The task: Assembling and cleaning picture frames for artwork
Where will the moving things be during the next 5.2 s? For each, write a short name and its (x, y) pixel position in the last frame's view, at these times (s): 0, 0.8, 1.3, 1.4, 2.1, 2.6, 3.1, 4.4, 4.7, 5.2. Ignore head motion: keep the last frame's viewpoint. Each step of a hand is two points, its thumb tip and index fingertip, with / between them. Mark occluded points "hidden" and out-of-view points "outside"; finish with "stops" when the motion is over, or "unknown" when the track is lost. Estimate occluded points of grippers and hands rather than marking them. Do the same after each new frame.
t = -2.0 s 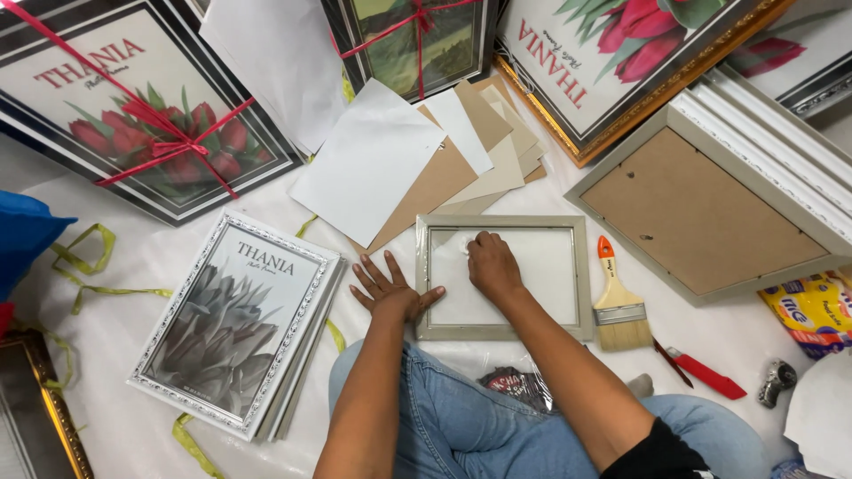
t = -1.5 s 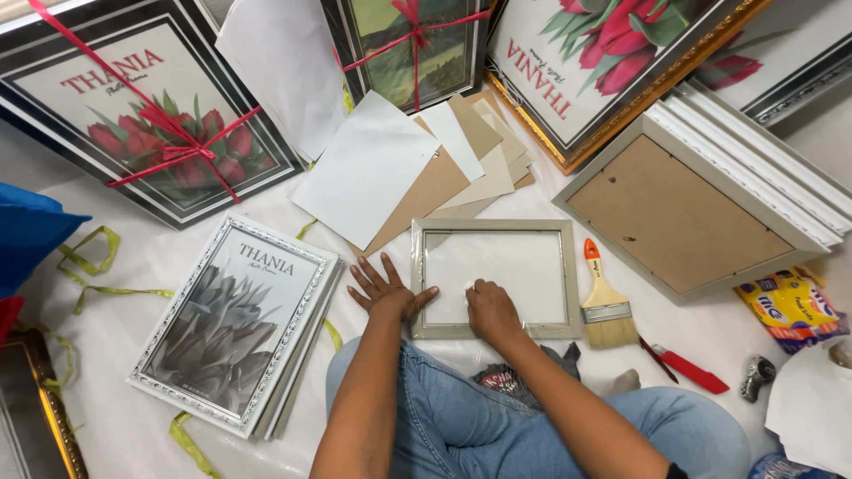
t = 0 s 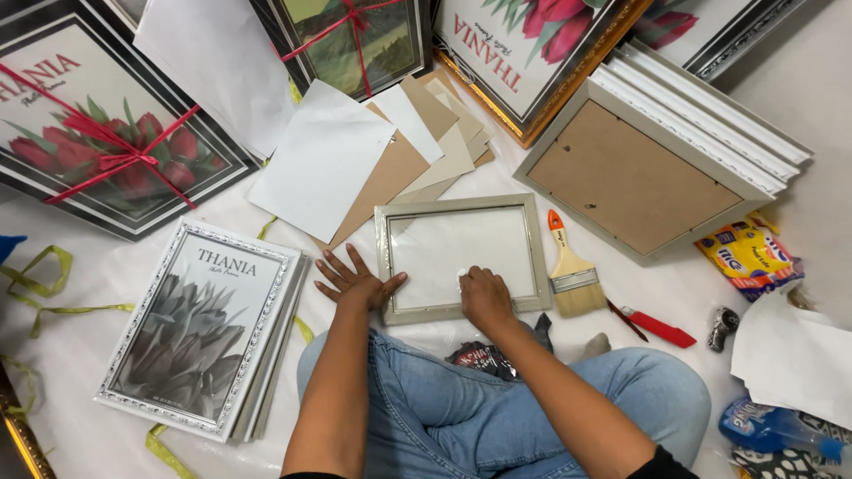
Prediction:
crumpled white tissue: (465, 274) (473, 218) (482, 257) (482, 269) (494, 223) (502, 250) hidden hidden hidden (416, 284)
right hand: (466, 287)/(465, 289) (474, 224)/(473, 225) (485, 269)/(482, 273) (485, 281)/(484, 283) (494, 234)/(490, 239) (504, 259)/(499, 265) (511, 274)/(510, 280) (522, 282)/(522, 288) (502, 284)/(502, 291) (419, 289)/(422, 292)

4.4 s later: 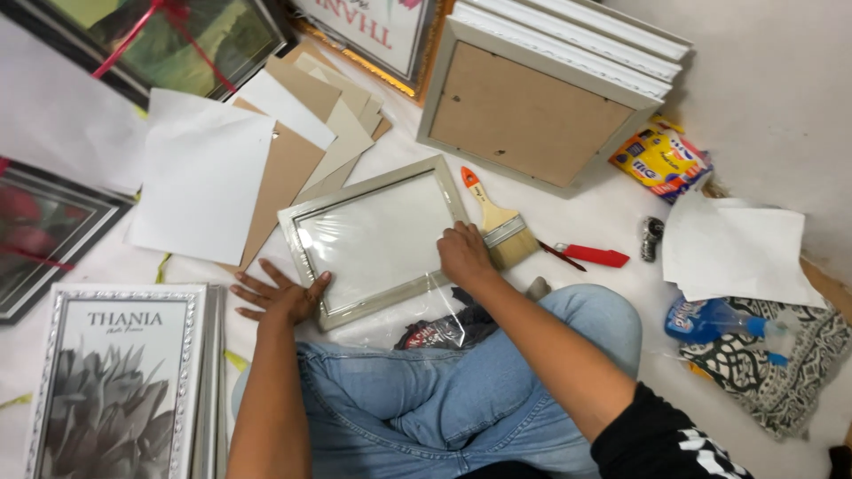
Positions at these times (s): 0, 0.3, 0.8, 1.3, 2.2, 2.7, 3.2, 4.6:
grey picture frame: (379, 241) (379, 241) (379, 241) (379, 241) (379, 241) (386, 240) (386, 244) (395, 258)
crumpled white tissue: hidden hidden (335, 283) (463, 220) hidden hidden hidden hidden
left hand: (327, 269)/(261, 262) (330, 271)/(265, 265) (329, 272)/(265, 266) (325, 269)/(261, 265) (320, 266)/(251, 261) (323, 262)/(252, 255) (311, 250)/(253, 233) (329, 199)/(317, 199)
right hand: (445, 248)/(448, 254) (426, 257)/(428, 263) (339, 288)/(344, 289) (471, 226)/(471, 230) (485, 220)/(488, 211) (456, 227)/(461, 211) (440, 226)/(452, 204) (446, 229)/(463, 216)

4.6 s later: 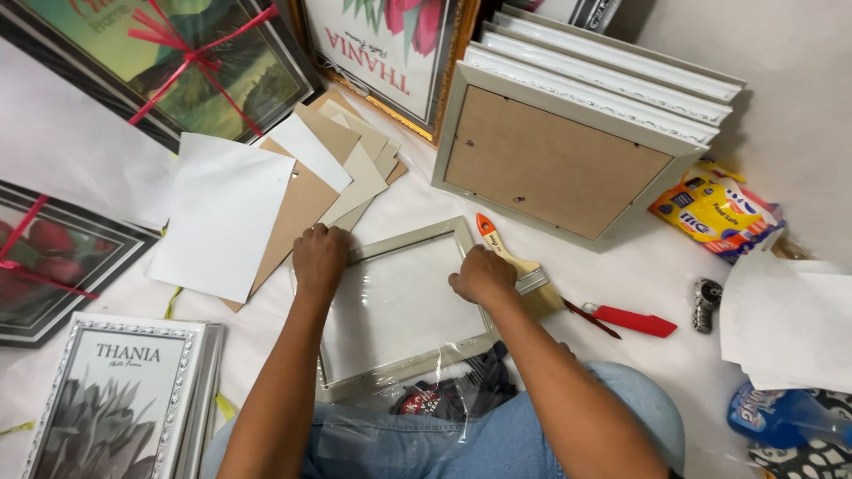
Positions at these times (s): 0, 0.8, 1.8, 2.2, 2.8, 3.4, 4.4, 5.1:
beige paper insert: hidden (353, 178) (352, 241) (378, 316) (395, 305) (379, 314) stops
clear plastic wrap: (406, 399) (406, 399) (406, 399) (406, 399) (406, 399) (406, 399) (382, 414) (371, 354)
brown backing board: (297, 206) (284, 179) (290, 210) stops
white paper sheet: (221, 216) (203, 206) (216, 220) stops
left hand: (344, 239)/(334, 239) (309, 210)/(304, 212) (301, 298)/(301, 295) (369, 369)/(380, 353) (301, 336)/(275, 321) (320, 342)/(292, 338) (315, 337)/(288, 326) (283, 298)/(282, 305)
right hand: (456, 277)/(478, 264) (450, 273)/(475, 255) (446, 247)/(458, 256) (439, 266)/(457, 270) (473, 291)/(473, 271) (451, 308)/(476, 277) (426, 437)/(422, 430) (397, 316)/(402, 307)

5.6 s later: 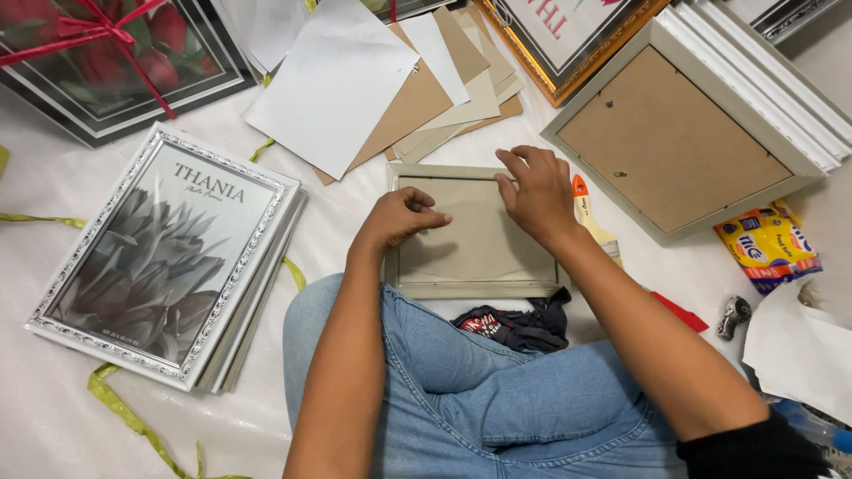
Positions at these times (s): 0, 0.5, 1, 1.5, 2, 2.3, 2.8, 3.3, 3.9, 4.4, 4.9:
clear plastic wrap: (471, 233) (484, 239) (483, 233) (477, 237) (478, 239) (482, 241) (489, 238) stops
left hand: (447, 224)/(429, 211) (437, 215)/(425, 194) (459, 258)/(452, 230) (454, 238)/(436, 200) (457, 243)/(436, 194) (456, 270)/(441, 195) (435, 277)/(434, 272) (436, 276)/(439, 274) (437, 283)/(435, 277) (361, 183)/(327, 181) (359, 175)/(329, 181)
right hand: (500, 176)/(499, 154) (472, 321)/(484, 278) (485, 296)/(500, 255) (502, 226)/(525, 198) (498, 228)/(525, 197) (513, 302)/(506, 283) (551, 283)/(546, 281) (542, 284)/(535, 281) (538, 284)/(531, 284) (527, 277)/(526, 264) (520, 278)/(518, 263)

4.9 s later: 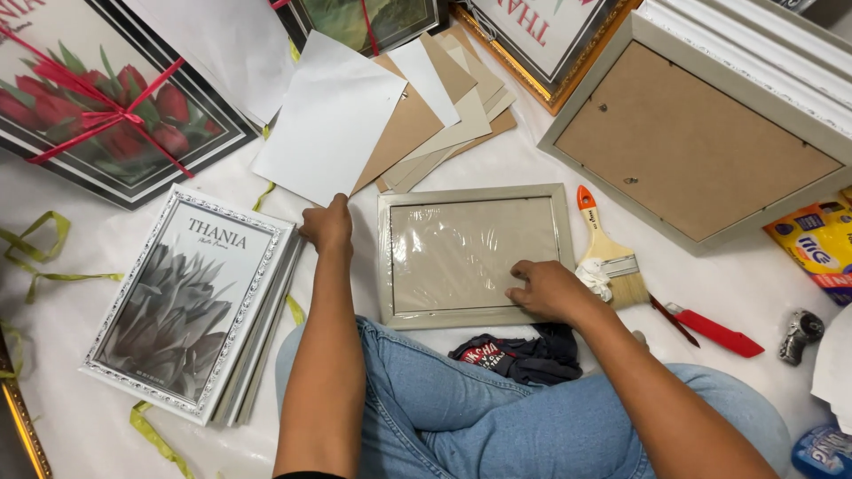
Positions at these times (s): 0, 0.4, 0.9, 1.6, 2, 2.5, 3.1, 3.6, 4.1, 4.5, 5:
brown backing board: (397, 132) (411, 124) (371, 113) (398, 183) (510, 262) (513, 241) (483, 275) (479, 268) (480, 250) stops
white paper sheet: (329, 118) (336, 104) (316, 127) (317, 147) stops
left hand: (347, 203)/(324, 212) (329, 186)/(334, 193) (301, 189)/(309, 195) (319, 278)/(323, 281) (411, 296)/(407, 312) (420, 235)/(412, 229) (388, 203)/(371, 187) (430, 234)/(393, 191) (478, 329)/(502, 263) (474, 332)/(501, 266) (479, 328)/(496, 255)
right hand: (513, 293)/(516, 276) (512, 294)/(515, 279) (520, 285)/(522, 270) (551, 246)/(552, 243) (595, 248)/(606, 220) (586, 231)/(612, 215) (555, 261)/(576, 247) (548, 262)/(569, 244) (544, 253)/(558, 230) (555, 252)/(570, 231) (555, 296)/(573, 241)

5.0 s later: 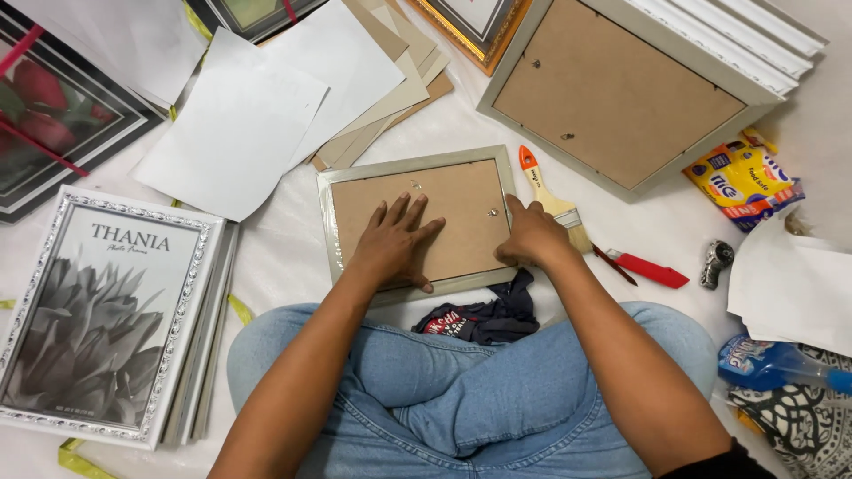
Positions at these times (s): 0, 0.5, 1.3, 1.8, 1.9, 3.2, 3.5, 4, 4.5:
left hand: (432, 295)/(440, 222) (344, 255)/(337, 251) (348, 250)/(332, 245) (334, 239)/(326, 238) (332, 242)/(328, 238) (386, 274)/(342, 228) (389, 281)/(347, 232) (388, 277)/(344, 219) (392, 277)/(346, 223)
right hand: (501, 255)/(512, 200) (504, 252)/(509, 195) (503, 255)/(502, 202) (517, 242)/(510, 201) (518, 241)/(510, 200) (492, 266)/(508, 198) stops

